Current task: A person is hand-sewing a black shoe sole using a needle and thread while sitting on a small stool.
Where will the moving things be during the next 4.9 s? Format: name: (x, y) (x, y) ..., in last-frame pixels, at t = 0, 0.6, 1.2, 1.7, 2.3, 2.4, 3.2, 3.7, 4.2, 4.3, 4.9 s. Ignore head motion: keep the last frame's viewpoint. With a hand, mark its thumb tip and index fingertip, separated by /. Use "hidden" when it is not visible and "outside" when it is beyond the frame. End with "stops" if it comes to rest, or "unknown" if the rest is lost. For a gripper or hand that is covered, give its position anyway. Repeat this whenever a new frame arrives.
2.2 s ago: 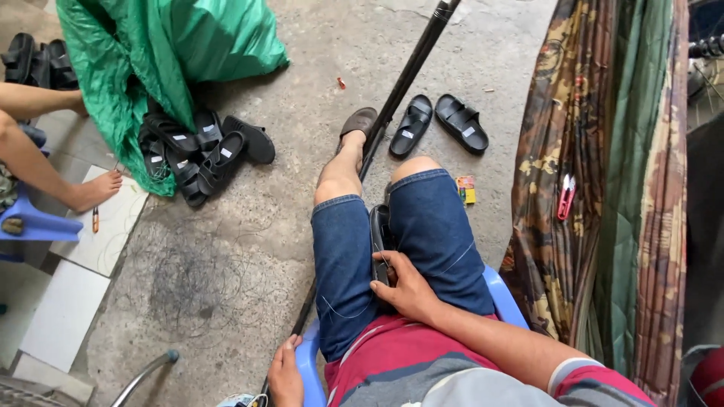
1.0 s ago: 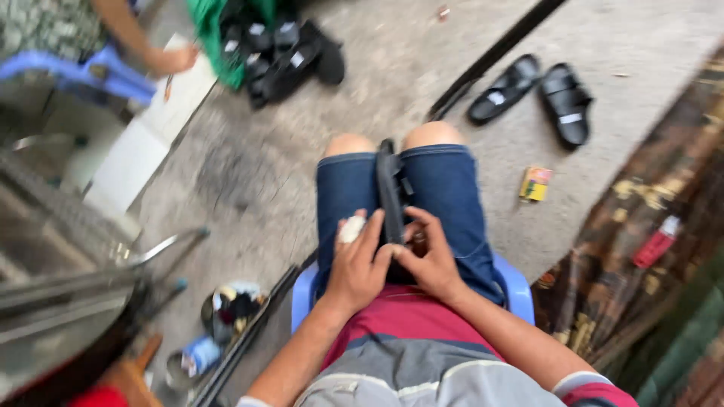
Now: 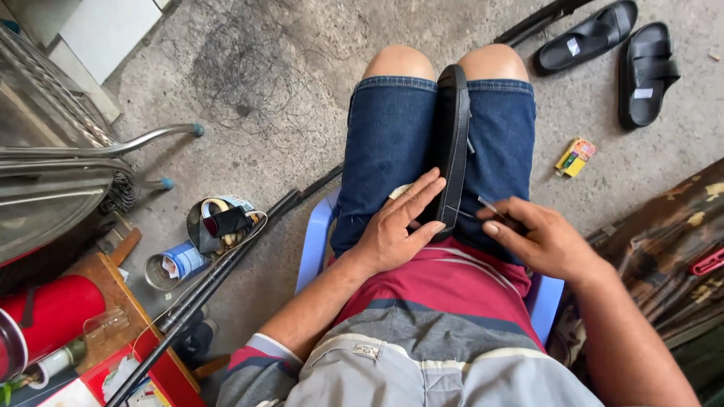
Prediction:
sewing awl needle: (496, 213) (457, 202) (456, 203) (455, 202) (454, 201) (457, 198) (451, 200) (439, 198) hidden hidden hidden
thin sewing thread: (458, 211) (454, 210) (454, 210) hidden hidden hidden (419, 211) (429, 201) (488, 201) (483, 209) (465, 207)
left hand: (440, 225)/(442, 180) (437, 223)/(440, 180) (441, 221)/(442, 179) (441, 220)/(439, 168) (447, 220)/(446, 168) (450, 219)/(448, 166) (394, 225)/(398, 223) (428, 211)/(423, 190) (426, 208)/(451, 178) (445, 217)/(451, 179) (441, 203)/(445, 198)
right hand: (486, 231)/(481, 215) (485, 214)/(456, 198) (484, 211)/(457, 199) (485, 219)/(456, 202) (473, 210)/(459, 201) (472, 207)/(460, 199) (470, 206)/(452, 189) (464, 208)/(446, 185) (539, 216)/(517, 164) (527, 218)/(503, 172) (469, 213)/(468, 164)

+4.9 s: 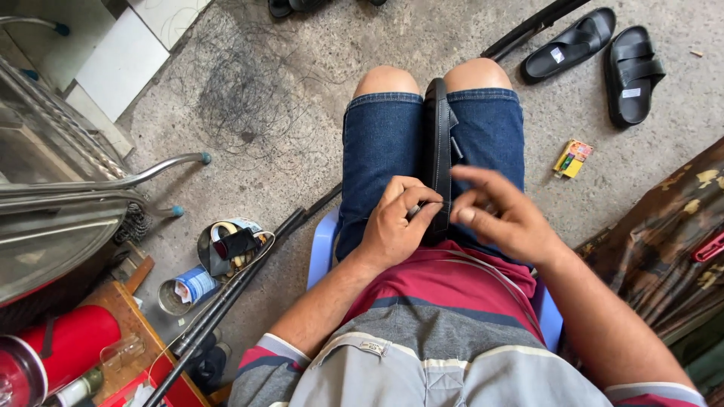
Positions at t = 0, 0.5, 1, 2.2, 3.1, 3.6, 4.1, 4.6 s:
sewing awl needle: hidden (470, 206) hidden (492, 197) (448, 200) stops
thin sewing thread: (461, 210) (447, 209) (470, 189) (461, 194) (429, 205) (429, 205) hidden hidden
left hand: (437, 207)/(440, 202) (437, 226)/(443, 220) (423, 229)/(427, 210) (415, 208)/(436, 188) (434, 220)/(432, 171) (435, 221)/(433, 172) (439, 220)/(438, 171) (446, 219)/(441, 167)
right hand: (464, 214)/(459, 168) (460, 219)/(465, 197) unknown

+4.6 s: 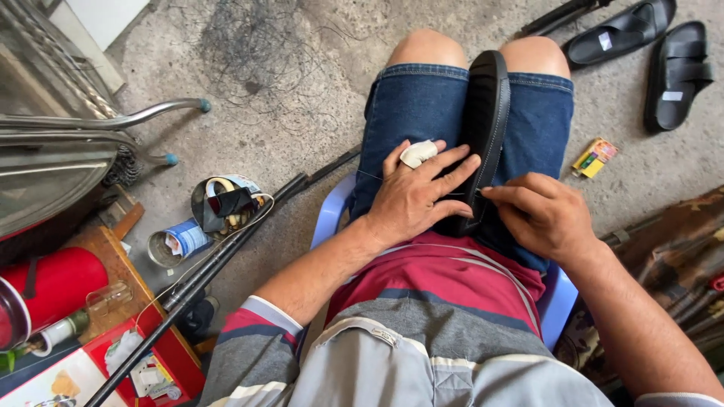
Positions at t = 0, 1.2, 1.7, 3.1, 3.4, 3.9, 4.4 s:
black sandal: (483, 140) (490, 128) (498, 132) (498, 139) stops
sewing awl needle: (481, 192) (479, 178) (489, 182) hidden (532, 186) stops
thin sewing thread: hidden (452, 189) (481, 182) (513, 193) (498, 197) (509, 197) (496, 193)
left hand: (471, 213)/(476, 157) (425, 194)/(430, 189) (463, 187)/(473, 183) (498, 192)/(505, 183) (480, 200)/(486, 197) (472, 209)/(481, 204) (450, 192)/(455, 184)
right hand: (498, 201)/(488, 194) (502, 193)/(492, 178) (497, 199)/(501, 172) (530, 204)/(557, 135) (515, 196)/(514, 163) (563, 184)/(574, 171) (514, 195)/(518, 180)

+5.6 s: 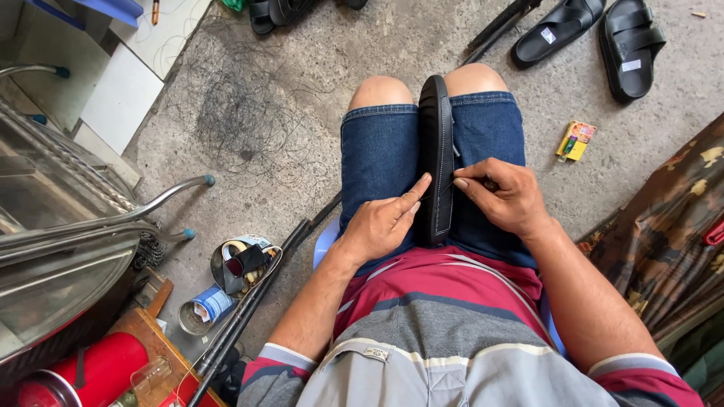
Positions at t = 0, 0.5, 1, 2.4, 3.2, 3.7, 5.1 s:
black sandal: (436, 159) (434, 158) (436, 155) (447, 143) (438, 148) (437, 156) (436, 154)
sewing awl needle: (486, 183) (452, 194) (447, 191) hidden (443, 186) hidden (471, 193)
thin sewing thread: (449, 184) (413, 200) (426, 197) hidden (432, 191) hidden (446, 199)
left hand: (410, 208)/(427, 182) (372, 187)/(370, 164) (434, 214)/(432, 165) (456, 212)/(450, 153) (420, 203)/(427, 196) (416, 204)/(444, 162) (440, 214)/(443, 209)
right hand: (457, 182)/(458, 172) (482, 206)/(458, 190) (475, 200)/(451, 190) (467, 188)/(459, 188) (459, 194)/(447, 170) (474, 202)/(453, 157) (468, 208)/(464, 170)

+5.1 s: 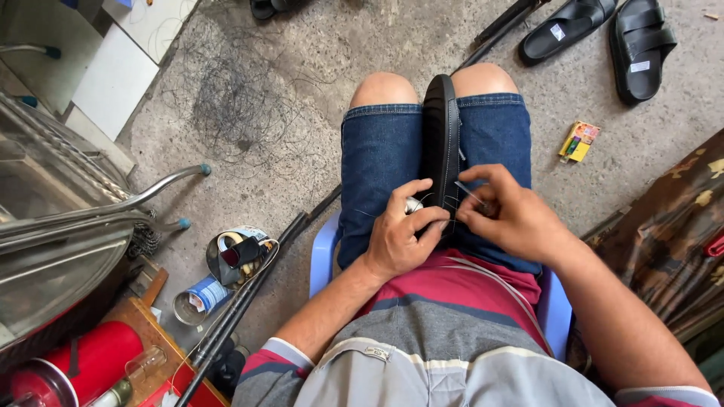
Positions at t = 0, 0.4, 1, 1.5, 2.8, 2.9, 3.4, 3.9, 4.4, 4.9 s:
sewing awl needle: (475, 197) (477, 207) (479, 223) (508, 195) (490, 175) (491, 174) (498, 185) (463, 179) stops
thin sewing thread: (451, 206) (479, 192) (446, 233) (469, 192) (462, 173) (462, 173) (456, 187) stops
left hand: (443, 218)/(447, 213) (443, 218)/(443, 212) (435, 234)/(437, 231) (456, 207)/(458, 191) (429, 192)/(442, 167) (426, 191)/(441, 168) (332, 166)/(320, 142) (451, 205)/(452, 148) stops
right hand: (471, 212)/(469, 172) (656, 179)/(658, 151) (471, 227)/(471, 215) (487, 191)/(484, 180) (464, 170)/(467, 163) (465, 169)/(468, 162) (526, 206)/(500, 180) (491, 190)/(467, 178) stops

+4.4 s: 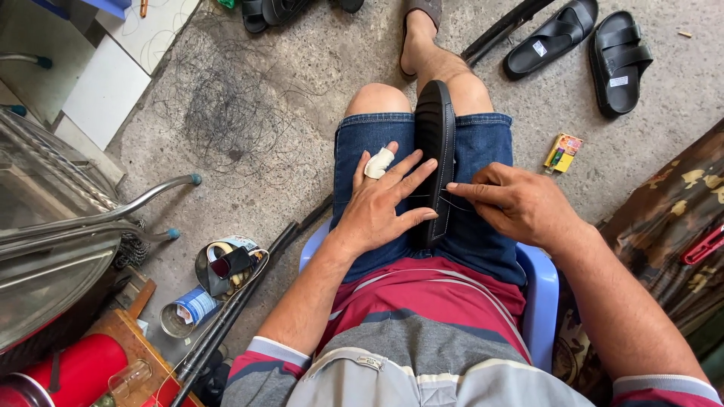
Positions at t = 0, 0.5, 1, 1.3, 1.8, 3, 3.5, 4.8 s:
thin sewing thread: (441, 199) (441, 199) (441, 199) (441, 199) (441, 199) (421, 207) (425, 194) (445, 197)
left hand: (434, 216)/(433, 161) (434, 215)/(434, 161) (434, 215)/(434, 161) (433, 213)/(435, 161) (433, 216)/(433, 161) (418, 207)/(424, 198) (415, 201)/(434, 165) (432, 191)/(437, 188)
right hand: (472, 199)/(450, 189) (472, 201)/(450, 191) (475, 201)/(450, 188) (474, 204)/(451, 190) (462, 201)/(451, 195) (457, 195)/(442, 178) (459, 199)/(442, 167) (457, 188)/(451, 190)

